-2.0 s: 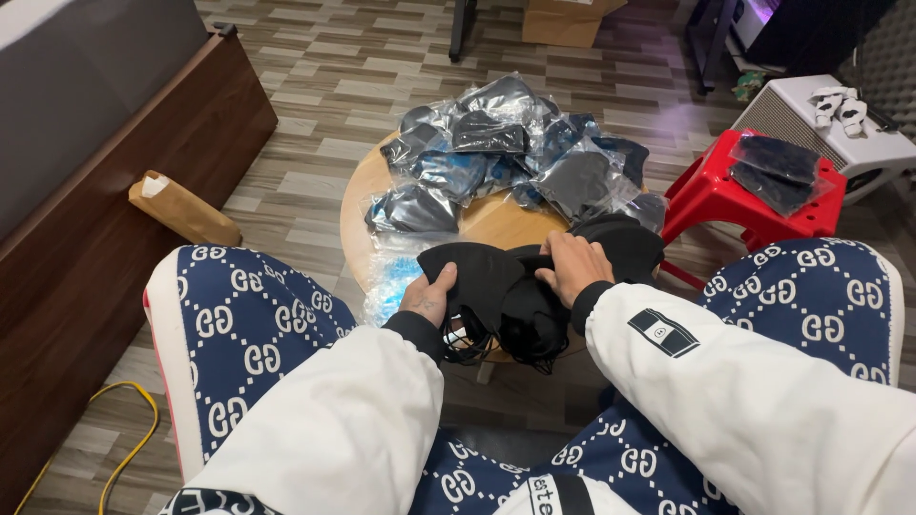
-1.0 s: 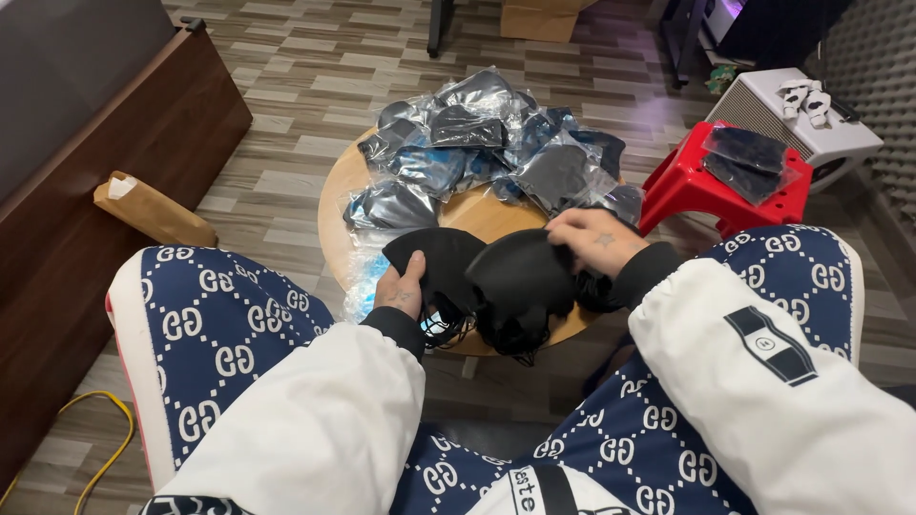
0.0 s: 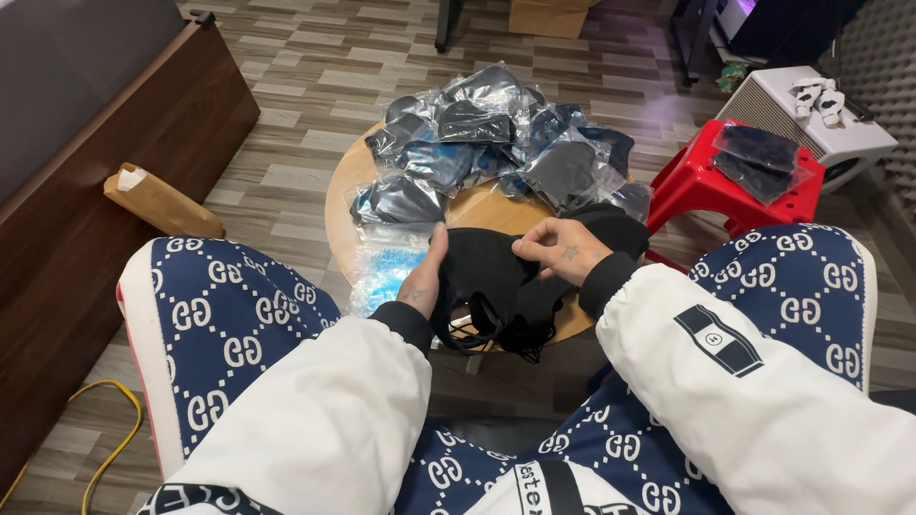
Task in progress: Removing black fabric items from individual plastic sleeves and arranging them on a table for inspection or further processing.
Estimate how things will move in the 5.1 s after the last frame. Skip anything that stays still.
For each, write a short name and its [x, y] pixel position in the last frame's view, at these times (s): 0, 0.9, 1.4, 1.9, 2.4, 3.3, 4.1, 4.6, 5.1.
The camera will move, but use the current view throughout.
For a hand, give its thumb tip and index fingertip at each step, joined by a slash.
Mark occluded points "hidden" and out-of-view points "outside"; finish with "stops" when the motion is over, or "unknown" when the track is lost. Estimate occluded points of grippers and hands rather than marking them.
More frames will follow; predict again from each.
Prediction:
stack of black fabric masks: [477, 275] [482, 266] [464, 269] [458, 268] [455, 270] [445, 264] [476, 278] [479, 269] [481, 265]
black fabric mask: hidden hidden hidden [521, 279] [522, 277] [528, 276] [486, 272] [482, 267] [482, 261]
left hand: [451, 217]/[452, 251] [433, 213]/[453, 212] [455, 247]/[442, 256] [446, 249]/[427, 259] [445, 251]/[426, 262] [432, 247]/[412, 258] [471, 245]/[464, 247] [473, 238]/[458, 255] [430, 213]/[456, 208]
right hand: [515, 248]/[524, 248] [508, 240]/[498, 254] [520, 234]/[518, 245] [523, 280]/[528, 251] [525, 263]/[535, 249] [541, 234]/[534, 234] [493, 249]/[499, 241] [495, 237]/[505, 237] [502, 232]/[496, 248]

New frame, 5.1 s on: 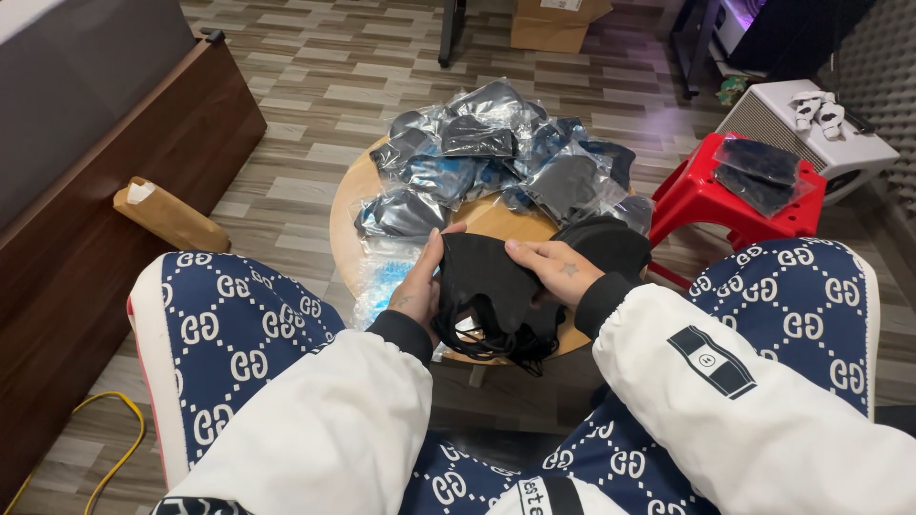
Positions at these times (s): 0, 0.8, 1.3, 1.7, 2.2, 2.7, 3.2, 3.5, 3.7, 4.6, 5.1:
stack of black fabric masks: [485, 279] [489, 282] [459, 290] [461, 289] [464, 289] [453, 283] [471, 288] [476, 291] [484, 288] [482, 279] [498, 296]
black fabric mask: hidden hidden [525, 292] [525, 292] [527, 286] [555, 242] [479, 281] [485, 284] [486, 283] [484, 274] hidden
left hand: [436, 228]/[461, 223] [450, 235]/[468, 239] [458, 270]/[445, 279] [456, 269]/[441, 279] [457, 269]/[442, 279] [447, 267]/[428, 278] [476, 263]/[457, 266] [488, 258]/[469, 265] [480, 243]/[471, 265] [436, 227]/[464, 225] [464, 254]/[464, 258]
right hand: [506, 246]/[500, 261] [506, 245]/[505, 268] [527, 260]/[531, 258] [533, 290]/[537, 262] [537, 263]/[544, 254] [570, 215]/[565, 213] [503, 259]/[499, 255] [505, 262]/[511, 253] [507, 261]/[513, 253] [508, 250]/[500, 271] [508, 253]/[509, 269]

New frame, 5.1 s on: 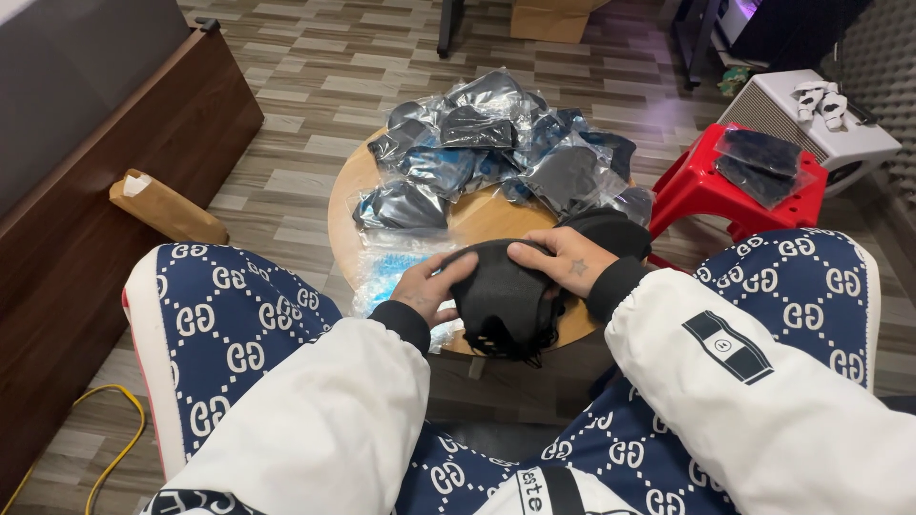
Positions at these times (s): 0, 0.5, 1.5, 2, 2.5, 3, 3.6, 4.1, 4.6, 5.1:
stack of black fabric masks: [497, 288] [513, 263] [538, 245] [532, 245] [518, 243] [540, 222] [513, 253] [495, 272] [516, 243] [496, 243]
clear plastic sleeve: hidden [401, 284] [417, 285] [419, 282] [434, 274] [475, 278] [487, 266] [486, 278] [495, 243] [490, 241]
left hand: [462, 245]/[463, 249] [466, 262]/[457, 264] [402, 285]/[378, 276] [411, 273]/[402, 271] [427, 236]/[414, 236] [473, 259]/[462, 252] [492, 255]/[486, 238] [501, 250]/[497, 232] [468, 207]/[423, 182] [489, 237]/[473, 229]
right hand: [507, 244]/[508, 261] [515, 252]/[522, 249] [544, 229]/[556, 231] [543, 232]/[553, 234] [528, 234]/[527, 230] [548, 198]/[548, 186] [505, 247]/[491, 225] [510, 253]/[496, 238] [538, 243]/[537, 239] [520, 239]/[520, 239]

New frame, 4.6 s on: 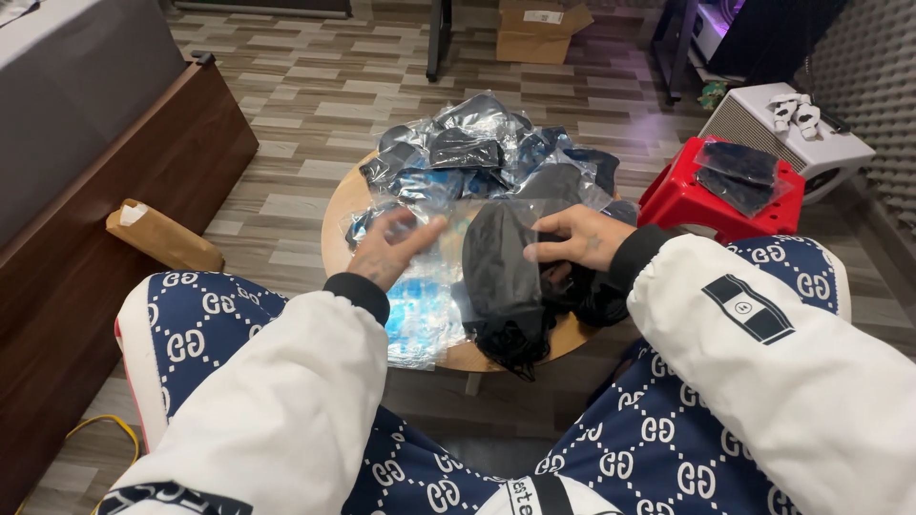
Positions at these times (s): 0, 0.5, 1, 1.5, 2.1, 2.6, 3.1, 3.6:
stack of black fabric masks: [501, 260] [481, 261] [463, 269] [433, 256] [434, 251] [456, 252] [470, 233] [713, 146]
clear plastic sleeve: [479, 262] [474, 260] [466, 268] [438, 258] [438, 253] [456, 252] [467, 231] [696, 143]
left hand: [452, 228]/[410, 205] [473, 256]/[459, 248] [465, 265]/[450, 269] [434, 249]/[418, 256] [435, 246]/[417, 252] [426, 230]/[429, 243] [463, 264]/[456, 252] [449, 266]/[446, 269]
right hand: [522, 260]/[521, 256] [503, 256]/[504, 257] [489, 264]/[492, 260] [534, 231]/[535, 233] [527, 240]/[528, 239] [463, 283]/[479, 285] [485, 241]/[508, 252] [749, 203]/[757, 212]

